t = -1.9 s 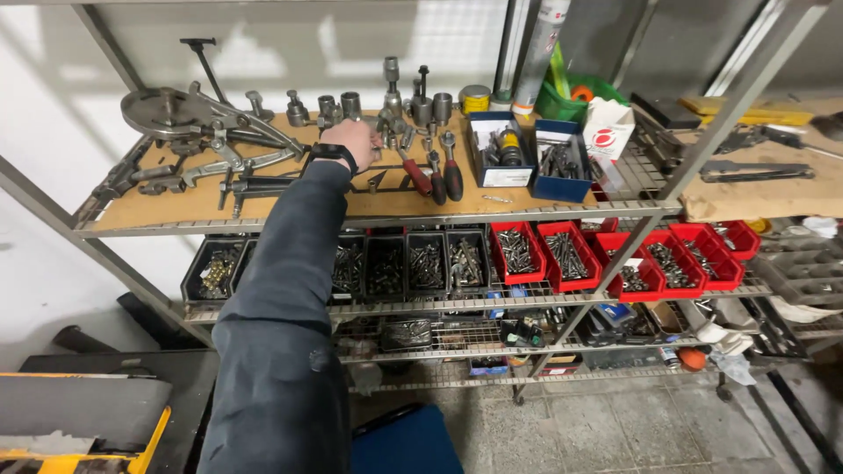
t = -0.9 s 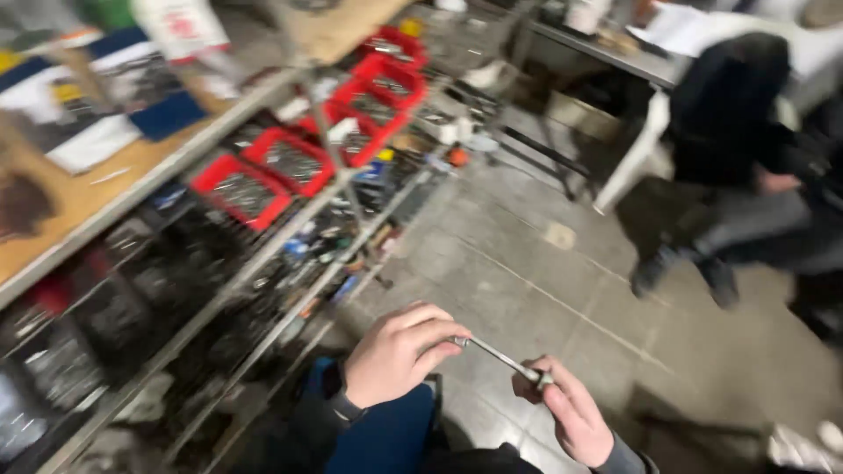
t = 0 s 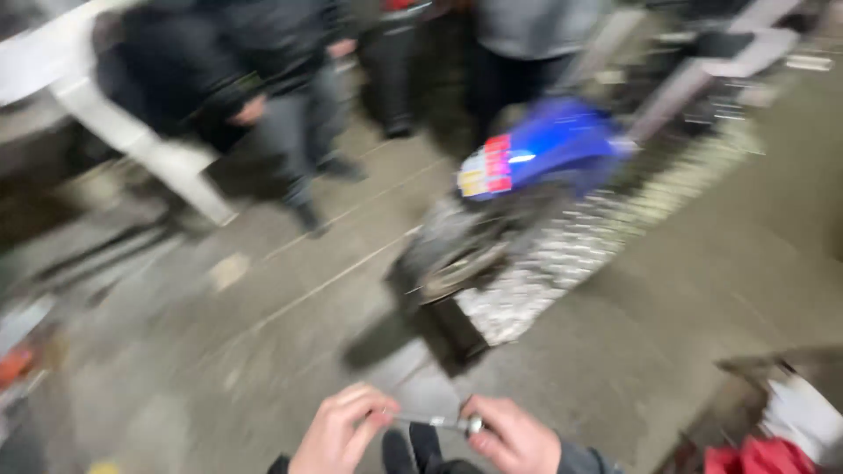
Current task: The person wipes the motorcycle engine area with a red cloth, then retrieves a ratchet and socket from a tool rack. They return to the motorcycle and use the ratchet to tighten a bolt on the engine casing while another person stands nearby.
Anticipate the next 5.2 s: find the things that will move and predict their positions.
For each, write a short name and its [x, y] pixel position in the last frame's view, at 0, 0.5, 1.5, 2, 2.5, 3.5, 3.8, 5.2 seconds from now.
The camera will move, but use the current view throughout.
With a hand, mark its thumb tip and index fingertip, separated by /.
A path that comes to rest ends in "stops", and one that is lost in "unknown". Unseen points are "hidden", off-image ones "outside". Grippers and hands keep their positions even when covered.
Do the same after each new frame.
ratchet wrench with red and black handle: [474, 425] [643, 389] outside outside outside outside outside outside
steel extension bar with socket: [428, 420] [644, 332] hidden hidden hidden hidden hidden hidden
left hand: [383, 418]/[390, 410] [655, 315]/[645, 285] outside outside outside outside outside outside
right hand: [476, 430]/[470, 413] [641, 388]/[625, 386] outside outside outside outside outside outside

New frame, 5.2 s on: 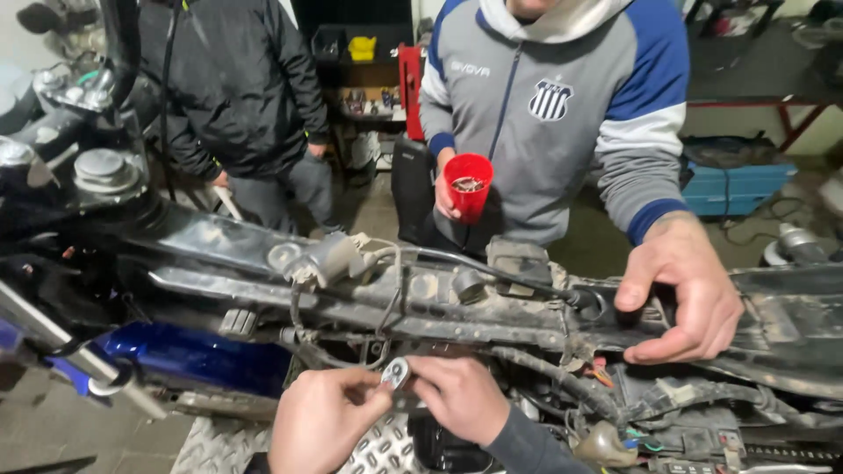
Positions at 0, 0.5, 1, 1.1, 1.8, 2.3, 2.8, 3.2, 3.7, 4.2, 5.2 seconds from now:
ratchet wrench with red and black handle: [385, 384] [386, 371] [361, 369] [370, 364] [363, 376] [375, 386] [383, 381] [401, 394] [395, 406] [372, 380] [270, 369]
left hand: [394, 381]/[383, 369] [384, 375]/[365, 377] [340, 373]/[343, 340] [344, 379]/[340, 349] [358, 388]/[335, 401] [369, 420]/[364, 400] [386, 413]/[373, 409] [416, 424]/[394, 428] [410, 444]/[400, 441] [363, 402]/[360, 391] [269, 379]/[278, 358]
right hand: [418, 379]/[407, 358] [413, 379]/[403, 359] [410, 388]/[400, 372] [413, 378]/[404, 360] [411, 368]/[404, 353] [420, 362]/[415, 349] [418, 353]/[417, 344] [419, 357]/[415, 348] [417, 368]/[413, 356] [419, 365]/[419, 354] [348, 351]/[344, 342]

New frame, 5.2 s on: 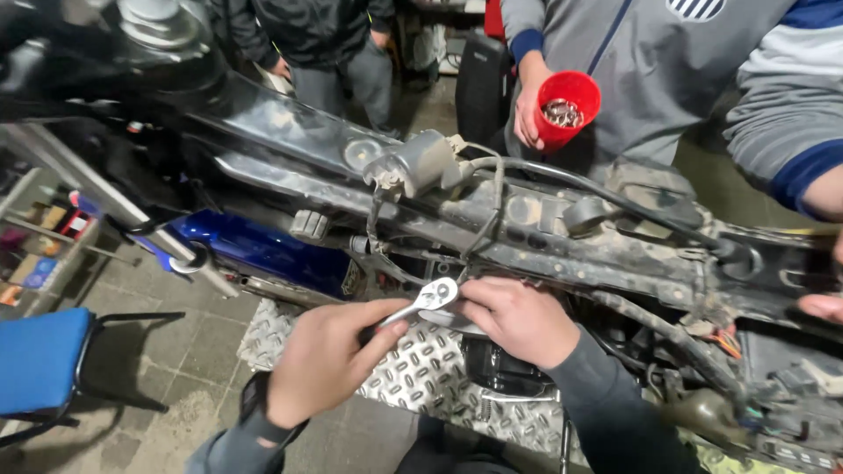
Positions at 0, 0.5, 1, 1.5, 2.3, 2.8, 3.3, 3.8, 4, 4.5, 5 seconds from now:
ratchet wrench with red and black handle: [402, 313] [366, 316] [368, 343] [385, 299] [418, 291] [431, 314] [442, 325] [451, 336] [462, 329] [479, 355] [487, 336]
left hand: [403, 326]/[410, 303] [350, 328]/[360, 303] [350, 348]/[347, 339] [370, 322]/[372, 310] [423, 300]/[411, 317] [441, 318]/[420, 340] [454, 331]/[426, 346] [468, 349]/[448, 343] [460, 338]/[426, 338] [480, 365]/[456, 396] [497, 358]/[471, 363]
right hand: [469, 302]/[463, 290] [444, 327]/[422, 308] [414, 324]/[404, 295] [453, 344]/[441, 331] [421, 281]/[422, 275] [432, 296]/[432, 291] [440, 286]/[437, 280] [445, 293]/[443, 302] [467, 314]/[464, 313] [488, 321]/[487, 328] [491, 297]/[484, 300]

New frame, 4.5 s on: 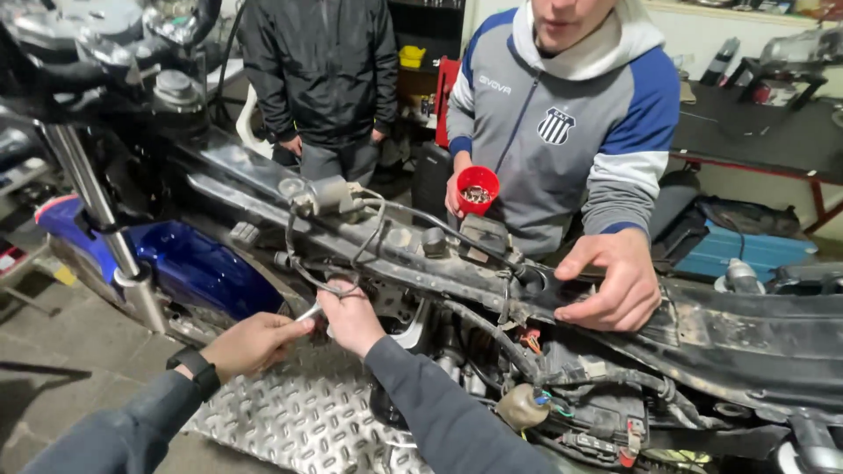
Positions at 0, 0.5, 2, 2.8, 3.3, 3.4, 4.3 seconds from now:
ratchet wrench with red and black handle: [308, 315] [314, 298] [327, 292] hidden hidden hidden hidden
steel extension bar with socket: hidden hidden hidden [311, 297] [321, 315] stops
left hand: [307, 323]/[285, 351] [318, 310]/[304, 327] [313, 300]/[319, 284] [304, 309]/[302, 292] [343, 322]/[339, 310] [347, 321]/[343, 310] [348, 329]/[346, 317]
right hand: [321, 293]/[325, 305] [323, 271]/[322, 280] [344, 306]/[349, 293] [351, 307]/[357, 297] [350, 313]/[346, 295] [343, 315]/[343, 297] [344, 315]/[332, 303]

